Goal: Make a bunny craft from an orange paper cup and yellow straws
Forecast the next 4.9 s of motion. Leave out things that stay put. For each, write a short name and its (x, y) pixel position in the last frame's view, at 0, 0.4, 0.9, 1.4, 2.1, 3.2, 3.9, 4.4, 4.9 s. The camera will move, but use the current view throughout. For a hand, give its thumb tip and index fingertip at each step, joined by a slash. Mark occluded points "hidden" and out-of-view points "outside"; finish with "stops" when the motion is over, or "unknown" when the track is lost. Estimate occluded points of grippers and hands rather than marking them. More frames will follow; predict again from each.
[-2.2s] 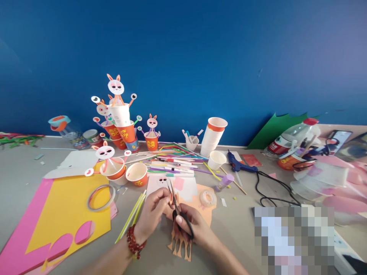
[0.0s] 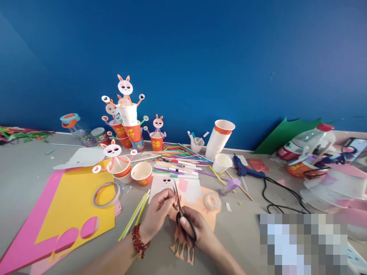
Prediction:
black-handled scissors: (181, 212) (181, 212) (181, 211) (183, 211) (183, 211) (198, 204) (184, 213) stops
small orange paper bunny ear: (175, 199) (176, 198) (174, 198) (176, 201) (176, 202) (185, 211) (174, 202) stops
left hand: (175, 197)/(175, 206) (175, 196)/(175, 205) (173, 195)/(174, 203) (175, 198)/(174, 206) (175, 198)/(175, 205) (185, 211)/(181, 218) (176, 198)/(170, 206) stops
right hand: (179, 215)/(180, 224) (179, 215)/(179, 221) (179, 215)/(182, 223) (180, 216)/(184, 222) (180, 214)/(185, 222) (184, 210)/(191, 206) (180, 219)/(187, 223) stops

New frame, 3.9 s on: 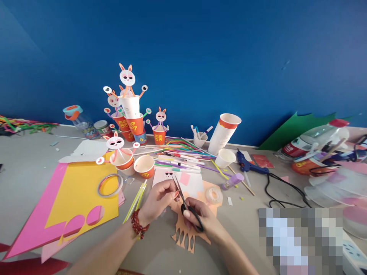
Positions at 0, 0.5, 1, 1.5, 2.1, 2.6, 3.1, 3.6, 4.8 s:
black-handled scissors: (186, 205) (186, 206) (187, 206) (186, 205) (213, 189) (217, 189) (215, 190) (212, 190) (203, 196)
small orange paper bunny ear: hidden hidden hidden hidden hidden hidden hidden (184, 205) (184, 194)
left hand: (178, 191)/(173, 198) (178, 192)/(172, 198) (178, 192)/(171, 198) (177, 191)/(172, 197) (176, 187)/(174, 193) (171, 187)/(169, 194) (179, 204)/(183, 205) (185, 205)/(185, 210) (187, 199)/(185, 204)
right hand: (182, 211)/(189, 215) (181, 213)/(189, 215) (181, 213)/(189, 215) (181, 213)/(192, 214) (205, 189)/(209, 197) (207, 190)/(210, 199) (206, 190)/(208, 199) (204, 189)/(208, 199) (189, 201)/(197, 199)

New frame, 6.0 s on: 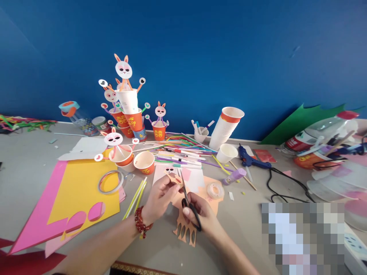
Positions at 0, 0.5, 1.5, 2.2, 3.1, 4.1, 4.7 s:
left hand: (180, 184)/(183, 187) (180, 183)/(183, 187) (179, 184)/(181, 187) (178, 183)/(180, 191) (179, 184)/(181, 193) (177, 184)/(177, 193) (175, 184)/(174, 192)

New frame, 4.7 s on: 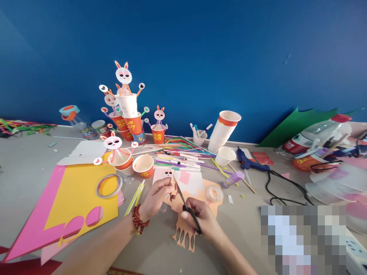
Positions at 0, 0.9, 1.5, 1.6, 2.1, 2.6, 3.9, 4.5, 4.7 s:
black-handled scissors: (186, 205) (185, 205) (202, 196) (203, 194) (208, 193) (190, 198) (185, 203) stops
small orange paper bunny ear: (173, 184) (173, 184) (187, 205) (187, 203) (187, 193) (173, 180) (177, 185) stops
left hand: (174, 187)/(172, 196) (174, 187)/(172, 195) (187, 212)/(181, 215) (186, 207)/(180, 210) (187, 195)/(185, 200) (172, 181)/(175, 183) (178, 187)/(180, 192) (177, 187)/(178, 193) (178, 187)/(177, 193)
right hand: (180, 212)/(191, 214) (181, 208)/(188, 215) (189, 200)/(193, 194) (190, 201)/(195, 195) (193, 195)/(199, 194) (185, 199)/(188, 207) (178, 210)/(187, 211) stops

